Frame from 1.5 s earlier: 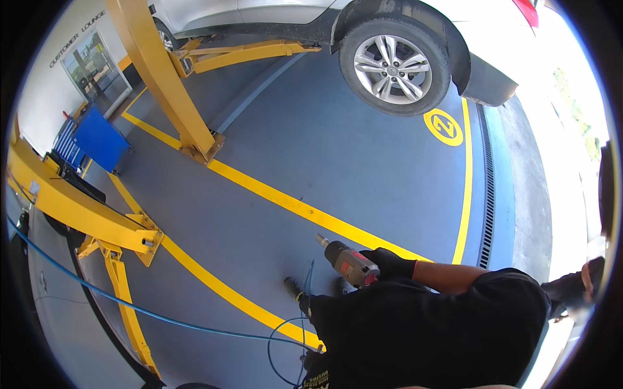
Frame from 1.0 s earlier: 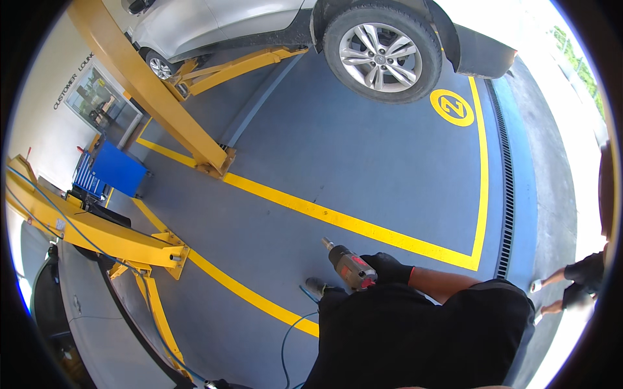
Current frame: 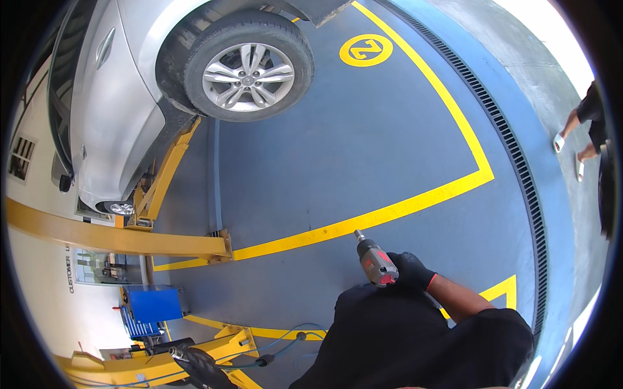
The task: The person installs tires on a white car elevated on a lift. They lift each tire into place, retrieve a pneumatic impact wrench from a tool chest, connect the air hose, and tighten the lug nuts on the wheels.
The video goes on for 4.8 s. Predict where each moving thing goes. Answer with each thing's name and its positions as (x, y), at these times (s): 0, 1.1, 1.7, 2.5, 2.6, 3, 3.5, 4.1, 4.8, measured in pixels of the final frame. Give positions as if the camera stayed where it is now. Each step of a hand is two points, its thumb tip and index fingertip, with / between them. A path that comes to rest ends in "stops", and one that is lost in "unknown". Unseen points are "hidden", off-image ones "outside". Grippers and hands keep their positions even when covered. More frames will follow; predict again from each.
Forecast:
grey pneumatic impact wrench: (377, 263) (243, 184) (115, 163) (116, 206) (118, 212) (183, 246) (233, 297) (224, 318) (211, 321)
blue air hose: (277, 350) (171, 234) (162, 234) (164, 255) (167, 259) (183, 307) (218, 335) (214, 337) (203, 326)
left hand: (178, 350)/(172, 344) (141, 239)/(144, 232) (155, 209)/(158, 203) (144, 243)/(148, 234) (149, 246)/(152, 237) (162, 280)/(163, 265) (202, 323)/(205, 318) (138, 388)/outside (124, 388)/outside
right hand: (384, 281)/(382, 261) (247, 204)/(242, 188) (118, 174)/(118, 179) (123, 229)/(119, 226) (128, 231)/(124, 229) (181, 253)/(184, 257) (237, 301)/(237, 298) (222, 324)/(221, 320) (216, 330)/(216, 324)

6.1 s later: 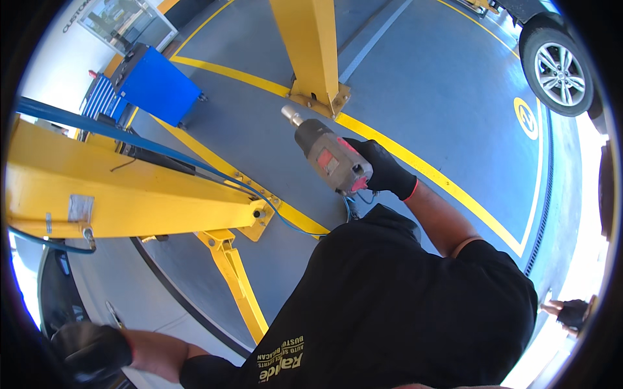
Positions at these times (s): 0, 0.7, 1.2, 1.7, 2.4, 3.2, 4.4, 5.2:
grey pneumatic impact wrench: (333, 158) (436, 208) (463, 270) (488, 353) (483, 385) (408, 369) (359, 302) (364, 307)
blue air hose: (277, 214) (460, 243) (419, 313) (469, 362) (487, 370) (388, 355) (364, 288) (358, 276)
right hand: (343, 180)/(335, 149) (435, 239)/(412, 194) (455, 273)/(431, 256) (487, 331)/(466, 339) (482, 379)/(470, 382) (408, 364)/(402, 365) (370, 303)/(364, 299) (374, 306)/(368, 304)

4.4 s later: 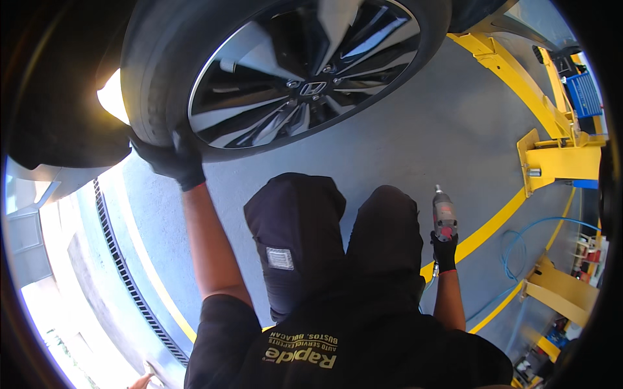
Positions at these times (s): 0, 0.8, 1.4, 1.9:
grey pneumatic impact wrench: (444, 215) (422, 214) (426, 214) (418, 209)
left hand: (184, 114)/(131, 129) (217, 153)/(221, 139) (314, 180)/(301, 162) (339, 217)/(325, 187)
right hand: (432, 232)/(443, 225) (415, 232)/(422, 223) (419, 232)/(421, 227) (418, 225)/(426, 215)

